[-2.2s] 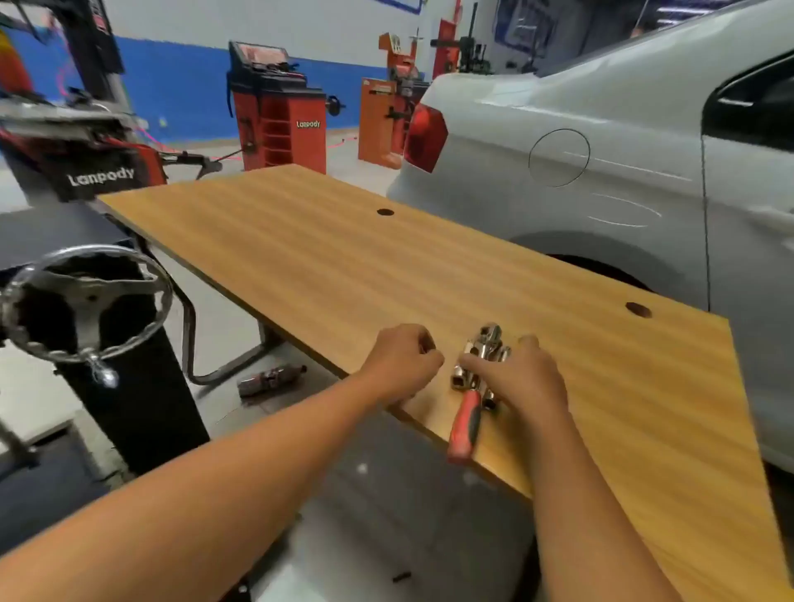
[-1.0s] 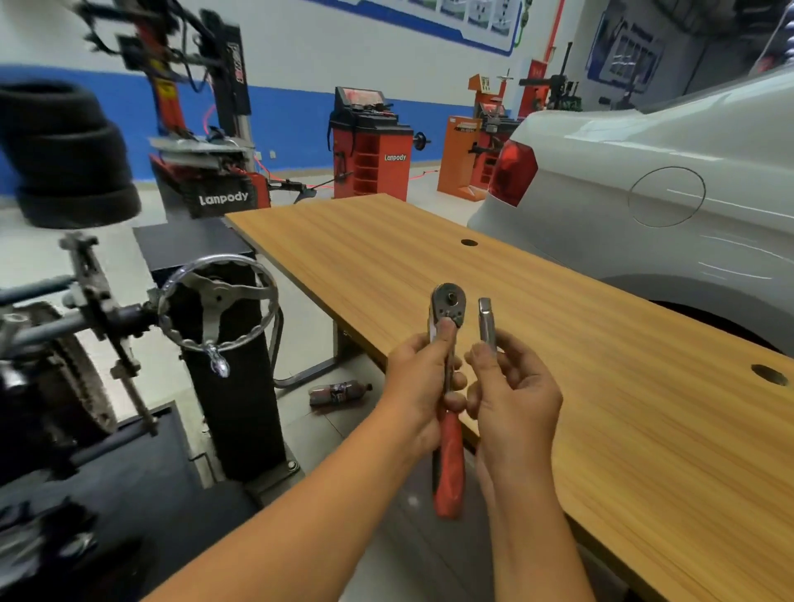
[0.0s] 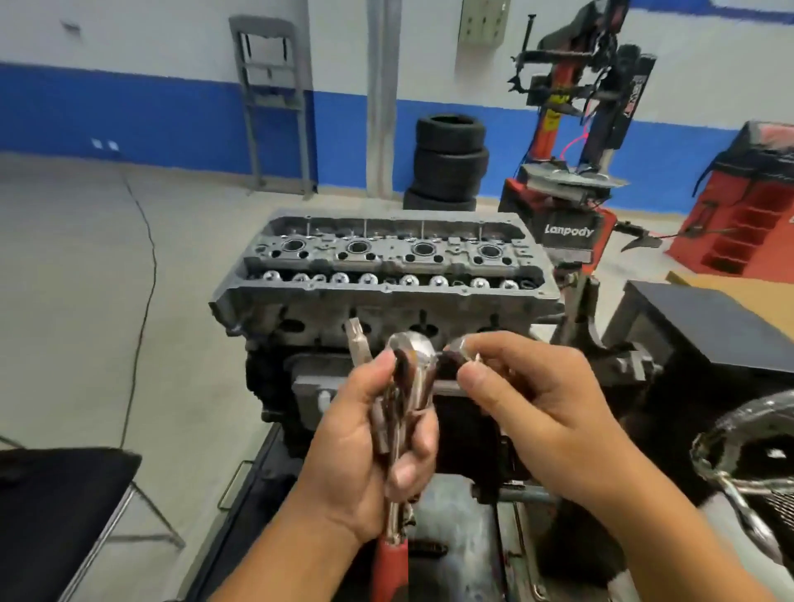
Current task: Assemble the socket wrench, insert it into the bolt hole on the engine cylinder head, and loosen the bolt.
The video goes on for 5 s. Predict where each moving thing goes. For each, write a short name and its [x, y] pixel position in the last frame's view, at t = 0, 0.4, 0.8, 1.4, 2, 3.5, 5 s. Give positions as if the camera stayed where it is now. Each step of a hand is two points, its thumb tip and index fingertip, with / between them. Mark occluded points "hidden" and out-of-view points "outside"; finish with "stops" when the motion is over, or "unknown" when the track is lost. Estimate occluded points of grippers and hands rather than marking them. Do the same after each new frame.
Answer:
ratchet wrench with red handle: [397, 496] [371, 496] [439, 501] [542, 545] [543, 550] [580, 469] [566, 500]
steel extension bar: [469, 356] [462, 391] [510, 387] [602, 404] [599, 404] [527, 370] [481, 400]
spline bit socket: [365, 366] [342, 379] [413, 354] [506, 425] [493, 413] [507, 421] [379, 372]
left hand: [409, 366]/[432, 412] [379, 362]/[413, 411] [419, 359]/[457, 377] [525, 413]/[542, 459] [522, 403]/[530, 420] [543, 415]/[543, 416] [342, 344]/[423, 345]
right hand: [460, 365]/[444, 365] [432, 346]/[441, 370] [459, 363]/[465, 400] [642, 346]/[654, 397] [631, 352]/[637, 403] [544, 376]/[500, 419] [547, 433]/[533, 434]

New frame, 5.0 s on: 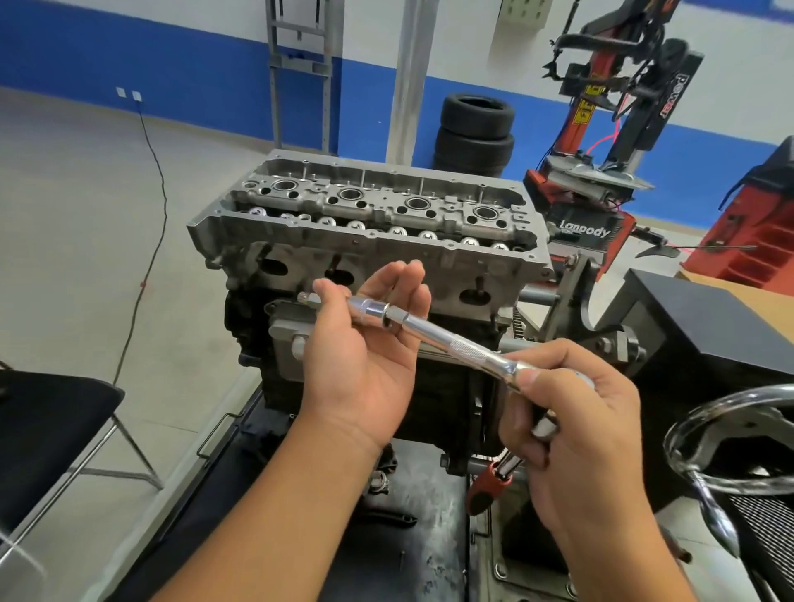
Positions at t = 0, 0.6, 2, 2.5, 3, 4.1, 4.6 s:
ratchet wrench with red handle: [521, 449] [467, 500] hidden hidden [723, 74] outside outside
steel extension bar: [449, 341] [446, 365] [555, 110] [569, 120] [560, 124] [584, 103] [606, 61]
spline bit socket: [351, 307] [350, 300] [535, 197] [546, 194] [534, 202] [544, 185] hidden
left hand: [320, 278]/[397, 281] [333, 270]/[402, 286] [566, 186]/[545, 176] [567, 181]/[574, 171] [544, 184]/[556, 186] [628, 70]/[637, 78] [628, 63]/[651, 60]
right hand: [514, 383]/[499, 384] [490, 385]/[498, 412] unknown

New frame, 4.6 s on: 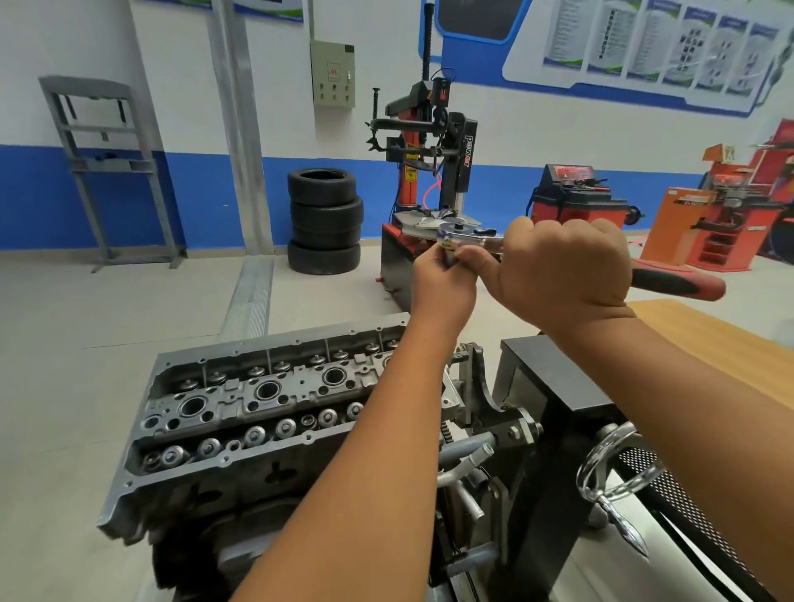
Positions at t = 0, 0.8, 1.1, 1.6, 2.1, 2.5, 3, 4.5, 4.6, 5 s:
ratchet wrench with red handle: [577, 263] [587, 267] [588, 264] [565, 260] [579, 263] [559, 248] [536, 233] [588, 274] [587, 278] [546, 213]
steel extension bar: [449, 258] [450, 265] [445, 258] [447, 290] [453, 263] [451, 260] [450, 262] [456, 275] [451, 272] [466, 285]
left hand: [463, 256]/[479, 261] [467, 264]/[491, 258] [462, 246]/[469, 260] [502, 264]/[495, 263] [492, 268]/[495, 253] [486, 267]/[490, 249] [480, 263]/[484, 259] [478, 262]/[474, 280] [470, 262]/[472, 271] [490, 273]/[485, 255]
right hand: [460, 240]/[536, 258] [461, 232]/[535, 255] [463, 233]/[530, 257] [581, 216]/[606, 265] [577, 215]/[607, 266] [567, 208]/[586, 248] [545, 195]/[558, 230] [580, 316]/[574, 319] [526, 304]/[523, 303] [492, 201]/[477, 225]

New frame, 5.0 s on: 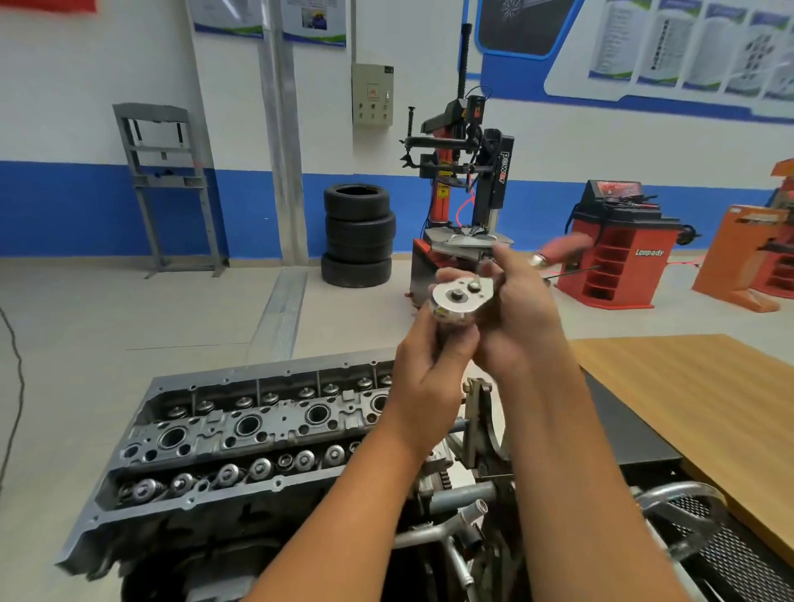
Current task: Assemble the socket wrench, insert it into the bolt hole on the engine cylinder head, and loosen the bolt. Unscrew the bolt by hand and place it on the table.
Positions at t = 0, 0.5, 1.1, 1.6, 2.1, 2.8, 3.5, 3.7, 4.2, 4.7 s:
ratchet wrench with red handle: [527, 264] [550, 309] [371, 258] [330, 300] [296, 278] [266, 396] [267, 408] stops
steel extension bar: [448, 333] [419, 304] [419, 344] [419, 353] [425, 338] [417, 344] [421, 326] [412, 335] [414, 326] [417, 327]
spline bit socket: hidden hidden [417, 410] [420, 414] [423, 413] [419, 423] [421, 405] [418, 416] [419, 407] [416, 394]
left hand: [472, 322]/[473, 299] [429, 308]/[434, 299] [415, 349]/[411, 346] [457, 250]/[446, 290] [357, 179]/[368, 217] [340, 377]/[348, 354] [427, 380]/[445, 363] [432, 398]/[430, 371] [422, 390]/[432, 366] [423, 388]/[432, 372]
right hand: [484, 240]/[466, 266] [482, 266]/[490, 274] [411, 276]/[396, 290] [437, 267]/[396, 283] [415, 312]/[408, 327] [427, 300]/[396, 338] [429, 336]/[404, 342] [407, 351]/[420, 358] [413, 337]/[418, 335] [421, 331]/[408, 350]

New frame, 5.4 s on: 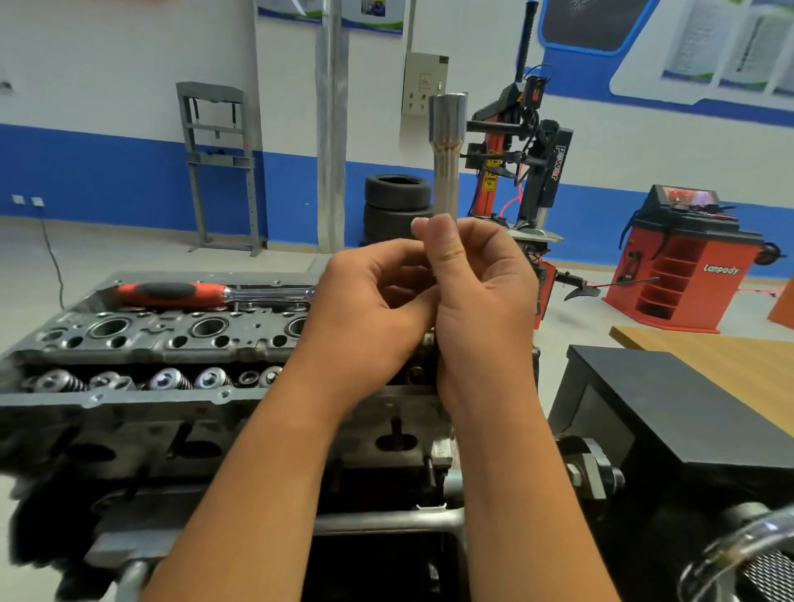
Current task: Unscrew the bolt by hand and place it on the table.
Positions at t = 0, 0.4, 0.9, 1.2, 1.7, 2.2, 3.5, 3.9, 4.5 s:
steel extension bar: [447, 184] [473, 183] [467, 181] [461, 179] [479, 182] [455, 182] [482, 179] [474, 177] [480, 174]
spline bit socket: [447, 288] [449, 284] [446, 281] [444, 280] [446, 298] [447, 316] [460, 299] [453, 300] [449, 298]
left hand: [444, 285]/[457, 253] [452, 296]/[453, 268] [452, 290]/[466, 290] [450, 284]/[465, 267] [462, 288]/[470, 265] [454, 280]/[462, 272] [461, 282]/[479, 275] [463, 285]/[475, 275] [459, 293]/[469, 271]
right hand: [429, 221]/[427, 237] [457, 215]/[446, 232] [441, 230]/[439, 241] [445, 223]/[435, 231] [454, 227]/[449, 239] [447, 239]/[445, 245] [481, 229]/[453, 241] [475, 226]/[444, 247] [451, 229]/[452, 248]

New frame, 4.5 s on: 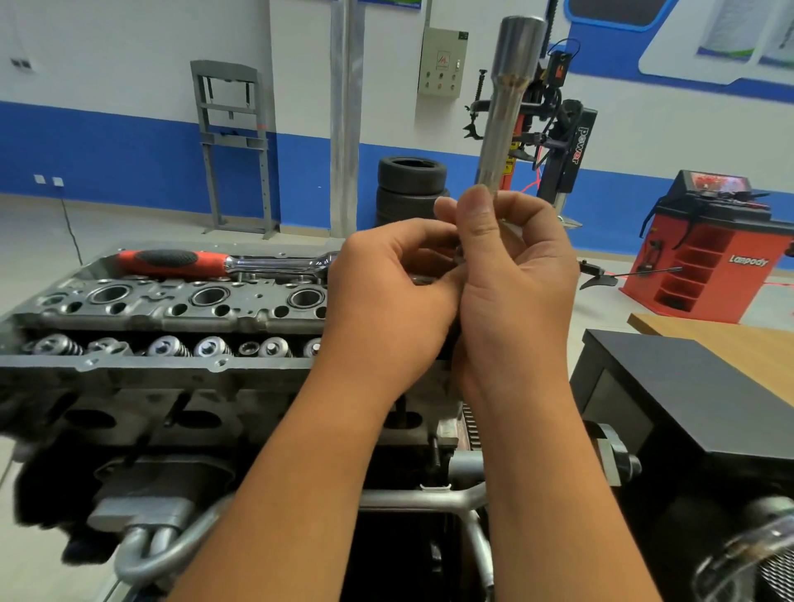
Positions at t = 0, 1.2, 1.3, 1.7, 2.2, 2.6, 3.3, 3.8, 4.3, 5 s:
steel extension bar: [500, 128] [499, 130] [505, 126] [510, 127] [510, 134] [511, 130] [490, 125] [497, 121] [505, 124] [482, 122]
left hand: [473, 262]/[484, 238] [473, 250]/[494, 241] [480, 259]/[484, 246] [480, 259]/[478, 247] [483, 267]/[488, 253] [472, 266]/[471, 255] [464, 275]/[488, 245] [474, 260]/[478, 248] [471, 265]/[484, 248] [456, 245]/[490, 243]
right hand: [466, 190]/[466, 212] [496, 174]/[453, 205] [481, 177]/[466, 210] [482, 186]/[468, 211] [487, 190]/[473, 210] [472, 191]/[471, 207] [475, 178]/[455, 208] [477, 175]/[461, 210] [467, 196]/[459, 211] [478, 191]/[466, 212]

